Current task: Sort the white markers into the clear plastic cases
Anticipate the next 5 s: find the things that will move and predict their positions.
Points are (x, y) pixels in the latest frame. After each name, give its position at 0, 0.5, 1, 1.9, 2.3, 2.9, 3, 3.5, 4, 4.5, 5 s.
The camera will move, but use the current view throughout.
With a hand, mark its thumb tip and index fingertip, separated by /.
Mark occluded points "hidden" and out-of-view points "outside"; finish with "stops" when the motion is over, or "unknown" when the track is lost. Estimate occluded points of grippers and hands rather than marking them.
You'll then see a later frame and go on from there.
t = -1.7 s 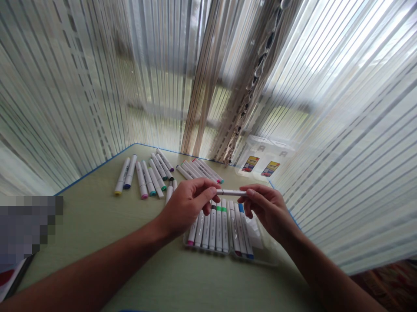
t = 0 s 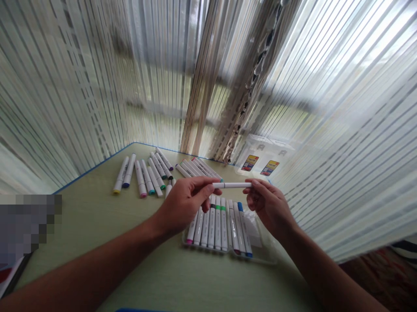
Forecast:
white marker with black cap: (233, 185) (236, 191) (232, 192) (229, 208) (224, 197) (224, 190) (223, 191) (227, 186) (227, 190) (224, 201) (228, 206)
left hand: (217, 188)/(222, 181) (227, 201)/(231, 191) (220, 193)/(221, 195) (231, 211)/(228, 211) (221, 196)/(222, 198) (216, 183)/(216, 191) (217, 185)/(216, 192) (209, 181)/(217, 181) (217, 189)/(216, 188) (225, 202)/(226, 201) (230, 207)/(230, 209)
right hand: (253, 181)/(247, 182) (253, 181)/(248, 182) (248, 187)/(246, 190) (227, 216)/(232, 210) (236, 202)/(234, 197) (245, 192)/(236, 188) (243, 195)/(236, 188) (247, 187)/(241, 184) (245, 190)/(240, 189) (236, 202)/(232, 200) (231, 211)/(230, 208)

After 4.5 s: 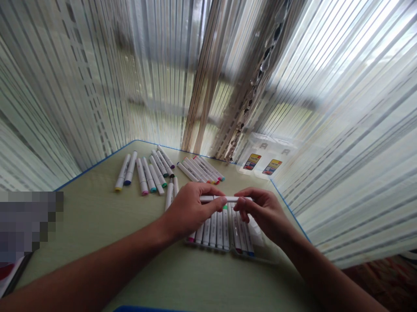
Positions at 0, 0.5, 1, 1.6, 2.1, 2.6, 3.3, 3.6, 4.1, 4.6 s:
white marker with black cap: (226, 199) (230, 205) (227, 194) (234, 184) (237, 186) (236, 188) (232, 201) (231, 208) (229, 201) (227, 190)
left hand: (228, 201)/(228, 200) (233, 205)/(233, 207) (225, 191)/(223, 206) (216, 181)/(221, 181) (225, 191)/(227, 180) (222, 188)/(225, 187) (228, 202)/(223, 202) (233, 209)/(233, 206) (230, 201)/(231, 202) (220, 182)/(220, 190)
right hand: (239, 201)/(234, 199) (233, 209)/(232, 207) (251, 189)/(240, 188) (257, 181)/(248, 181) (257, 180)/(249, 181) (257, 182)/(248, 182) (237, 203)/(234, 201) (229, 213)/(230, 209) (232, 206)/(231, 206) (248, 191)/(237, 189)

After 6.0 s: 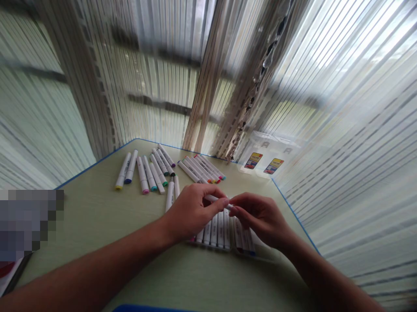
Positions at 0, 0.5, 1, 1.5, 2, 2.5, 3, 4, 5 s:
white marker with black cap: (223, 204) (235, 194) (233, 182) (233, 188) (233, 182) (232, 194) (241, 211) stops
left hand: (231, 202)/(230, 205) (225, 191)/(225, 192) (213, 176)/(215, 177) (228, 189)/(226, 180) (219, 180)/(219, 177) (234, 198)/(235, 187) (242, 220)/(251, 206) stops
right hand: (232, 212)/(227, 207) (243, 196)/(242, 194) (254, 184)/(247, 180) (242, 197)/(238, 191) (251, 188)/(248, 183) (235, 206)/(233, 200) (235, 208)/(232, 205) stops

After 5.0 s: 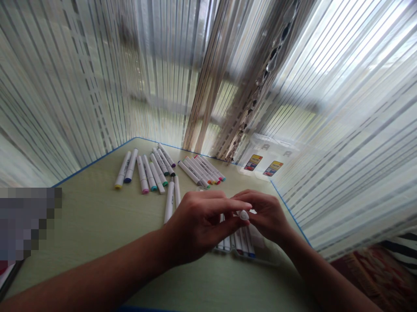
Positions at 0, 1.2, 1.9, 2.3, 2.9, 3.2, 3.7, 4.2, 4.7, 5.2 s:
white marker with black cap: (243, 215) (243, 214) (243, 216) (243, 216) (244, 217) (245, 218) (245, 218) (245, 218) (245, 218) (235, 203)
left hand: (244, 223)/(254, 209) (244, 223)/(254, 209) (243, 225)/(253, 211) (243, 225)/(252, 212) (244, 226)/(252, 211) (245, 225)/(252, 211) (245, 226)/(252, 211) (245, 227)/(253, 210) (245, 225)/(254, 212) (238, 210)/(245, 198)

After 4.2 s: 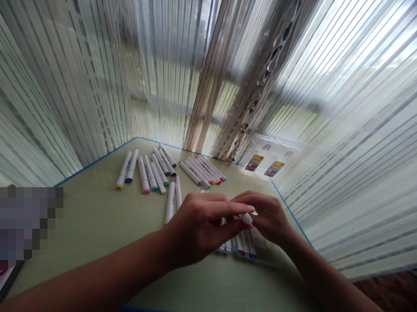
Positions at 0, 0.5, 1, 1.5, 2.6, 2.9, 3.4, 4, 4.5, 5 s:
white marker with black cap: (247, 218) (247, 219) (240, 203) (245, 187) (252, 214) (260, 225) (264, 228) (264, 200) (238, 207) (271, 205)
left hand: (248, 227)/(255, 211) (247, 226)/(256, 213) (240, 211)/(247, 198) (228, 189)/(225, 185) (224, 208)/(228, 206) (227, 216)/(233, 215) (235, 218)/(238, 214) (229, 206)/(228, 204) (237, 203)/(233, 198) (236, 214)/(240, 209)
right hand: (236, 214)/(233, 207) (235, 213)/(232, 208) (237, 212)/(234, 207) (252, 197)/(248, 193) (245, 233)/(247, 216) (250, 238)/(249, 223) (253, 237)/(251, 226) (263, 199)/(265, 195) (238, 225)/(233, 212) (263, 193)/(257, 177)

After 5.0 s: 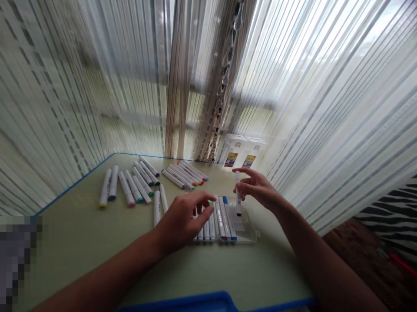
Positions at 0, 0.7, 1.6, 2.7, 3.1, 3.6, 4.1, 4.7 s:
white marker with black cap: (238, 195) (235, 217) (235, 217) (234, 221) stops
white marker with grey-blue cap: (143, 181) (143, 181) (143, 181) (143, 181) (143, 181) hidden hidden (202, 182)
left hand: (214, 208)/(217, 203) (237, 251)/(243, 239) (237, 243)/(246, 237) (234, 237)/(235, 228) (187, 188)/(187, 194) (168, 171)/(170, 182) (171, 172)/(176, 181) (206, 190)/(208, 194)
right hand: (236, 186)/(232, 173) (233, 203)/(227, 194) (230, 208)/(227, 199) (228, 197)/(230, 195) (196, 187)/(200, 194) unknown

